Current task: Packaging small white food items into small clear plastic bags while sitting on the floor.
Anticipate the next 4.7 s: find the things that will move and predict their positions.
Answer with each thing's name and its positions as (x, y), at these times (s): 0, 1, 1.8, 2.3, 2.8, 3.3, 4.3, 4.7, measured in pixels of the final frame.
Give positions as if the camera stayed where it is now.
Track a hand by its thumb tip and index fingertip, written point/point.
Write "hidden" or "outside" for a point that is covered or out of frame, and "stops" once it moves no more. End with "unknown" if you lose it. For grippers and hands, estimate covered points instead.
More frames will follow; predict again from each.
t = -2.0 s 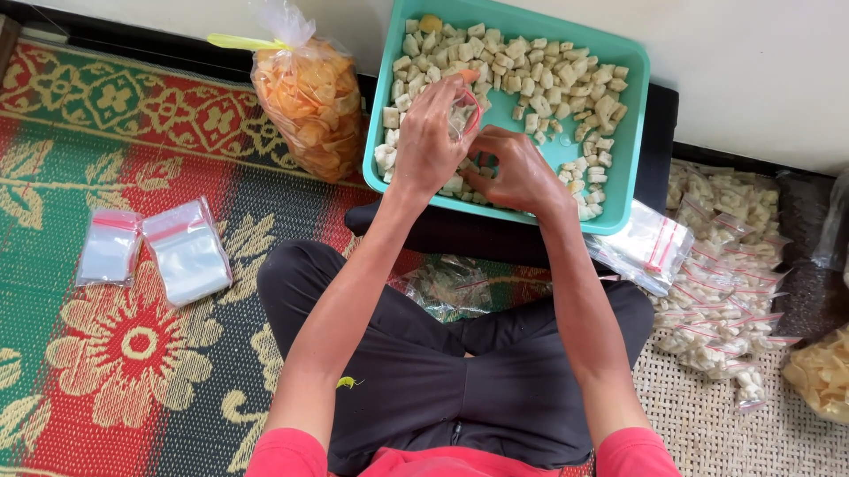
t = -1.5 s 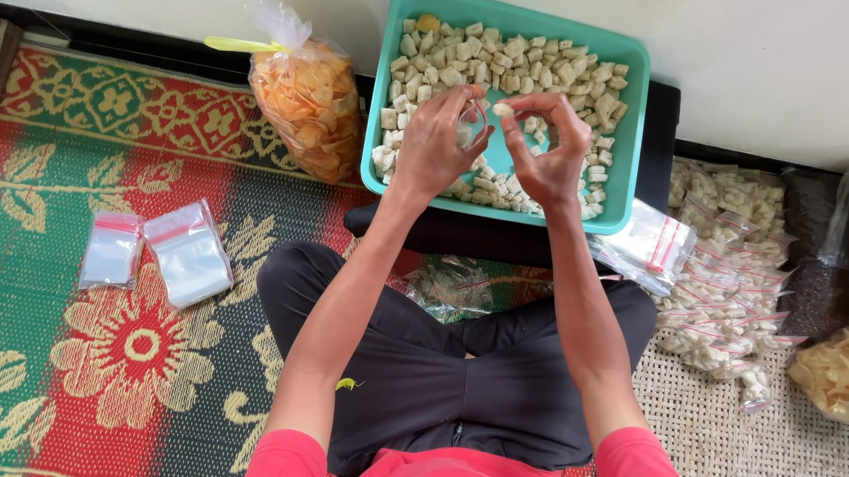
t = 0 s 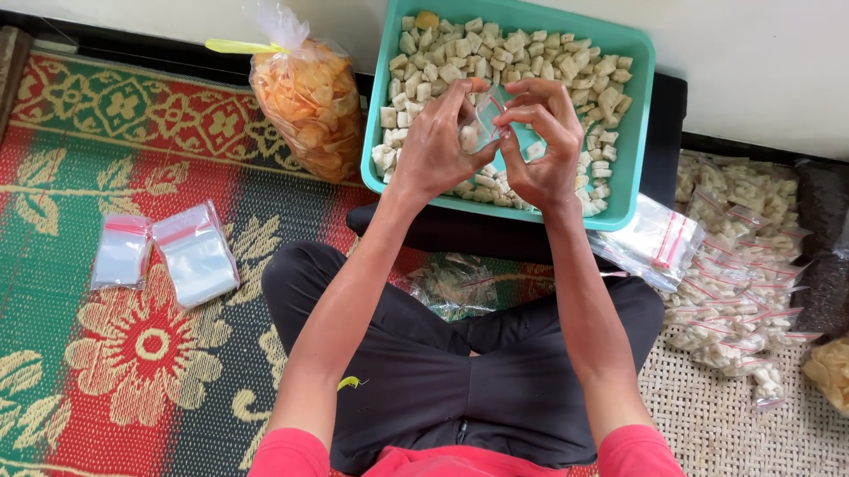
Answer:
small white food cube: hidden hidden hidden (500, 101) (469, 123) hidden hidden hidden
left hand: (496, 146)/(486, 89) (477, 122)/(473, 101) (479, 122)/(470, 101) (482, 124)/(469, 106) (486, 134)/(473, 106) stops
right hand: (504, 137)/(500, 125) (484, 136)/(482, 108) (474, 169)/(467, 149) (495, 114)/(507, 101) (477, 134)/(487, 118) (469, 164)/(465, 138) (467, 167)/(461, 142) (470, 152)/(463, 129)

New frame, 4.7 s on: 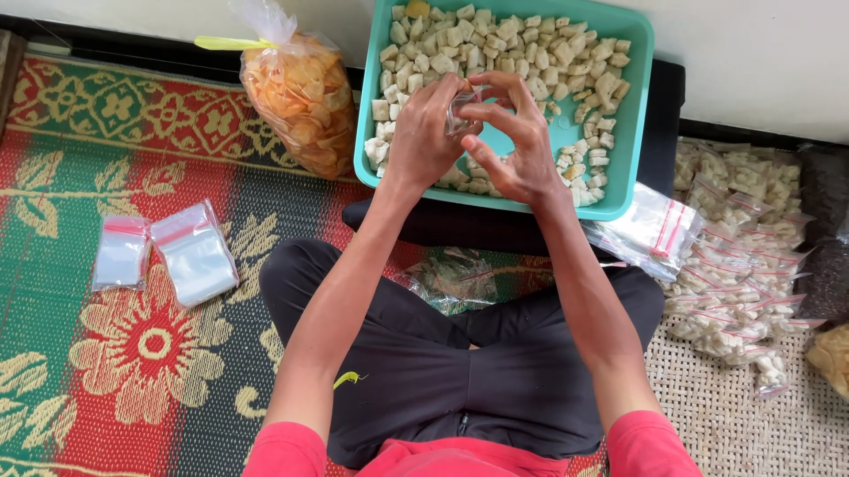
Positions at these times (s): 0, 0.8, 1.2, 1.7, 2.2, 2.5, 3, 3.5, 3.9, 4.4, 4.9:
small clear zip bag with red seal: (462, 114) (465, 114) (479, 114) (475, 130) (466, 134) (466, 134) (458, 139) (466, 134) stops
small white food cube: hidden hidden hidden (514, 92) (466, 122) (454, 127) hidden hidden hidden hidden hidden
left hand: (480, 122)/(464, 95) (480, 116)/(473, 99) (506, 124)/(489, 101) (489, 131)/(475, 110) (487, 135)/(473, 118) (489, 134)/(472, 115) (494, 143)/(476, 119) (492, 146)/(479, 112) (495, 150)/(484, 105) (495, 144)/(485, 108) (463, 121)/(473, 100)
right hand: (462, 140)/(454, 117) (525, 105)/(525, 91) (504, 120)/(515, 110) (514, 85)/(518, 67) (469, 125)/(470, 111) (464, 129)/(461, 125) (448, 133)/(445, 124) (467, 143)/(464, 139) (476, 129)/(469, 135) (489, 120)/(491, 115) (479, 136)/(491, 131)

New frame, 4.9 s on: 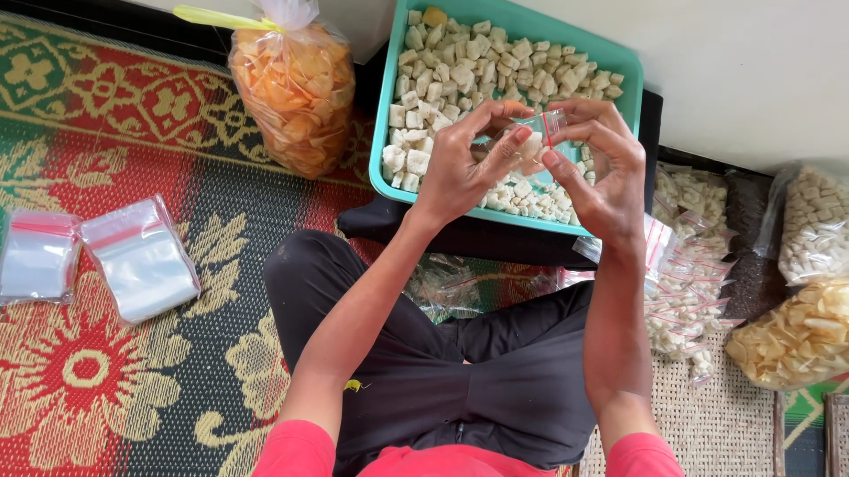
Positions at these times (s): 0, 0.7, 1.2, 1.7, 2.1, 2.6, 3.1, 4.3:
left hand: (530, 135)/(531, 114) (543, 158)/(522, 110) (529, 139)/(517, 109) (529, 155)/(515, 132) (525, 142)/(506, 106) (535, 159)/(511, 113) (539, 175)/(507, 130) (520, 146)/(514, 146)
right hand: (540, 150)/(544, 146) (576, 129)/(569, 135) (540, 175)/(545, 151) (554, 165)/(547, 162) (559, 143)/(561, 138) (548, 152)/(554, 139) (542, 150)/(541, 139) (548, 147)/(543, 144)

